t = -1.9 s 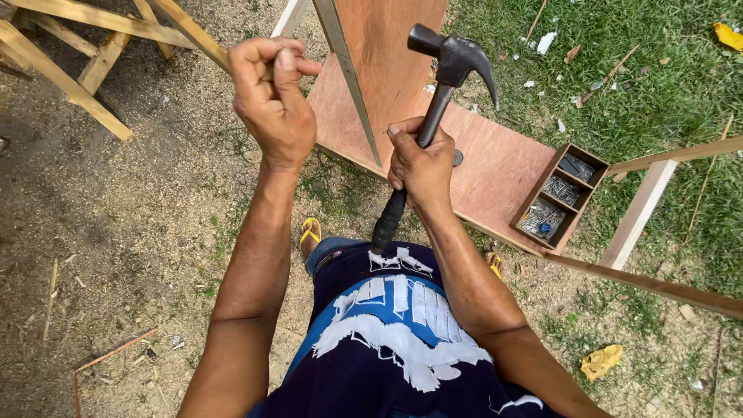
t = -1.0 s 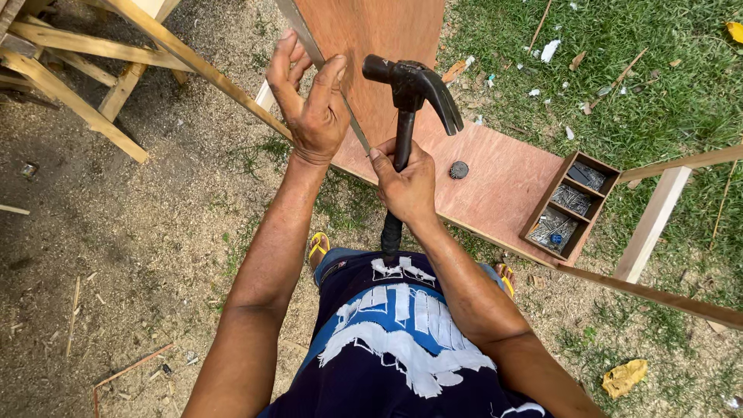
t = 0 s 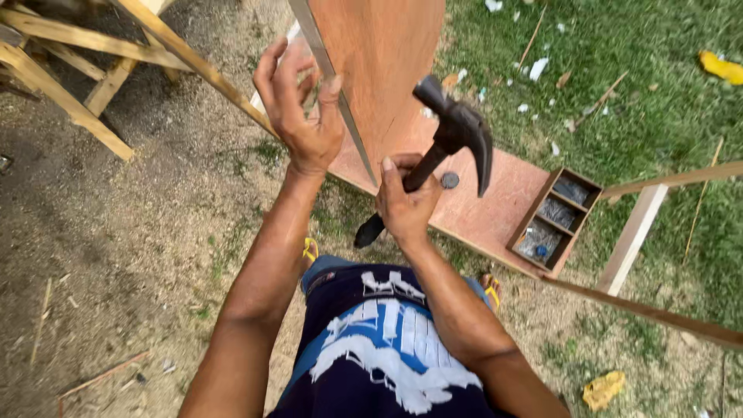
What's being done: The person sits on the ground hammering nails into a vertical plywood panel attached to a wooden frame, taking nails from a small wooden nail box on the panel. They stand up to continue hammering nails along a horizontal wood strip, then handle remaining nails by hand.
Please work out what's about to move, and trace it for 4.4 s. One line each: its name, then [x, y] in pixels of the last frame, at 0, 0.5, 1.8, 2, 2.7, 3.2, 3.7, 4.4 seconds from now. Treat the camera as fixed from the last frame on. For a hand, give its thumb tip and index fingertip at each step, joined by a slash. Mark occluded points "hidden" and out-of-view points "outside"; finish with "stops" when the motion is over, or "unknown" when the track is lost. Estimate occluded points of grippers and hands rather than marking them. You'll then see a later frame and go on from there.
small steel nail: hidden hidden hidden hidden [378, 106] [359, 128] [347, 10] outside
left hand: [334, 75]/[313, 48] [349, 31]/[327, 54] [347, 33]/[323, 54] [346, 31]/[325, 54] [353, 99]/[350, 73] [346, 121]/[344, 113] [346, 10]/outside outside
right hand: [382, 160]/[384, 162] [367, 155]/[369, 155] [372, 150]/[374, 150] [371, 151]/[373, 153] [398, 104]/[391, 109] [375, 132]/[367, 142] [376, 124]/[380, 129] [383, 108]/[366, 127]

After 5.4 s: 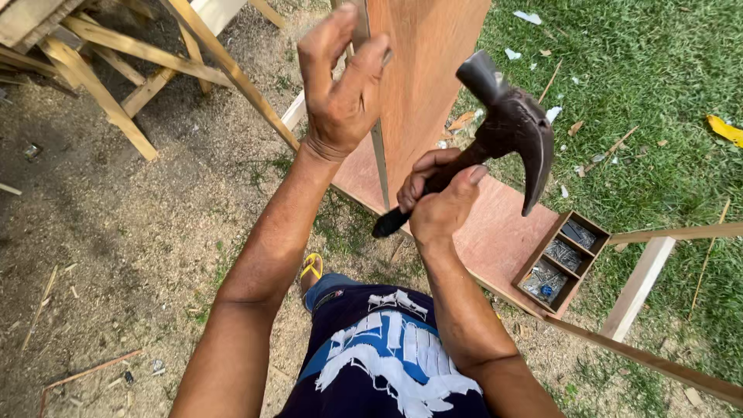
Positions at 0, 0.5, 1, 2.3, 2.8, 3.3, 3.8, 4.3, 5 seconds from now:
left hand: [382, 48]/[376, 31] outside unknown
right hand: [476, 161]/[420, 162] [469, 161]/[412, 164] [433, 155]/[396, 157] [455, 139]/[409, 147] [480, 179]/[434, 191] [527, 268]/[492, 275] [511, 262]/[485, 272] [511, 262]/[486, 271] [517, 176]/[469, 181]

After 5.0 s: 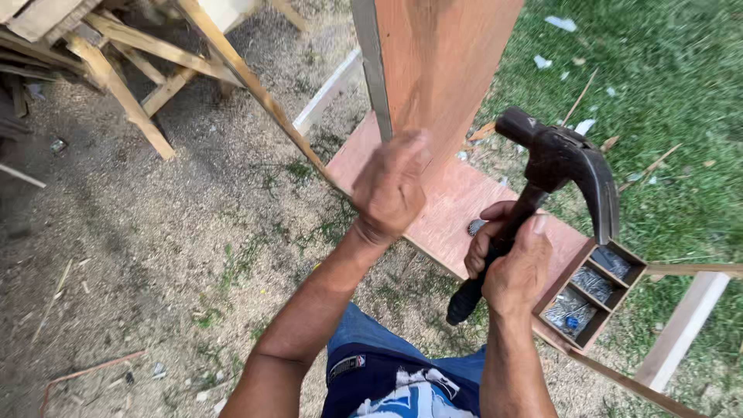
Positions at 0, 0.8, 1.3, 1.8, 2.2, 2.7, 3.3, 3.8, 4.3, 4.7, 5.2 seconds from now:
left hand: [418, 146]/[418, 134] outside outside outside outside outside outside outside outside [480, 37]/[447, 13] [545, 216]/[535, 211]
right hand: [543, 221]/[490, 218] [531, 91]/[448, 115] [505, 73]/[435, 105] [516, 88]/[446, 114] [538, 106]/[451, 120] [562, 157]/[471, 123] [484, 96]/[419, 101] [524, 117]/[445, 100] [473, 60]/[406, 93] [568, 120]/[477, 134] [591, 272]/[538, 273]

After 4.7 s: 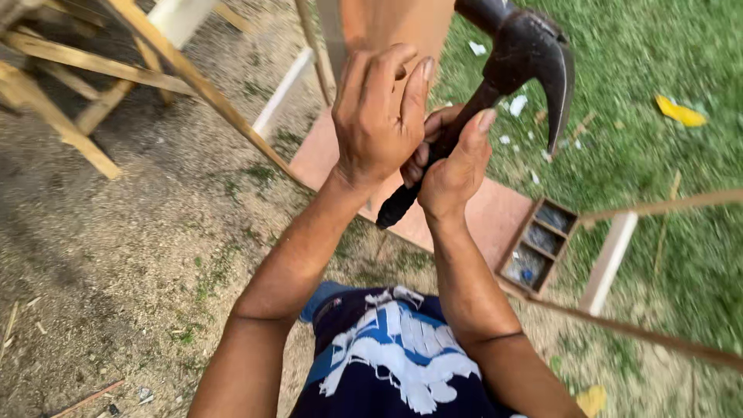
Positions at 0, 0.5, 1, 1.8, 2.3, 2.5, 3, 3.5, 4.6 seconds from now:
left hand: [424, 59]/[398, 44] [491, 189]/[483, 187] [530, 236]/[524, 234] outside/[640, 410] outside outside outside outside [642, 61]/[638, 69]
right hand: [496, 118]/[431, 132] [530, 229]/[491, 237] [584, 269]/[550, 284] outside outside outside outside outside [688, 39]/[673, 37]

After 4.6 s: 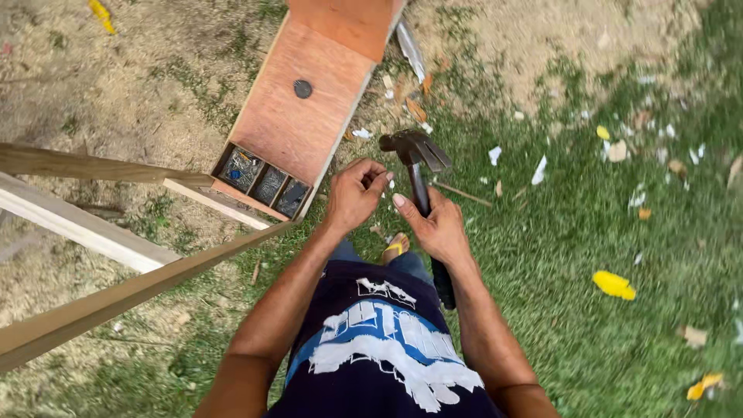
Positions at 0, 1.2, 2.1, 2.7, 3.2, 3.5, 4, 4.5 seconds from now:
left hand: [387, 177]/[381, 177] outside outside [304, 101]/[305, 106] [301, 100]/[301, 101] [297, 97]/[292, 97] [297, 100]/[294, 96] [292, 93]/[291, 92]
right hand: [396, 201]/[414, 209] outside outside [307, 65]/[321, 65] [310, 60]/[318, 59] [309, 66]/[315, 67] [316, 67]/[322, 68] [324, 77]/[330, 77]

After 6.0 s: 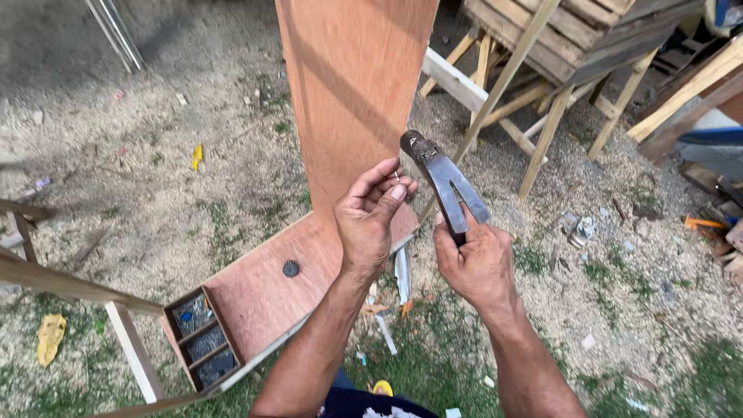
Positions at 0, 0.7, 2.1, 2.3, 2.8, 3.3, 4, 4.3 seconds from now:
small steel nail: [397, 178] outside hidden hidden hidden hidden hidden hidden
left hand: [399, 191]/[392, 165] outside outside outside outside outside outside outside
right hand: [440, 222]/[447, 214] [481, 89]/[495, 75] outside [478, 56]/[501, 52] [503, 33]/[514, 37] [504, 30]/[528, 19] [507, 31]/[529, 21] [483, 69]/[503, 55]

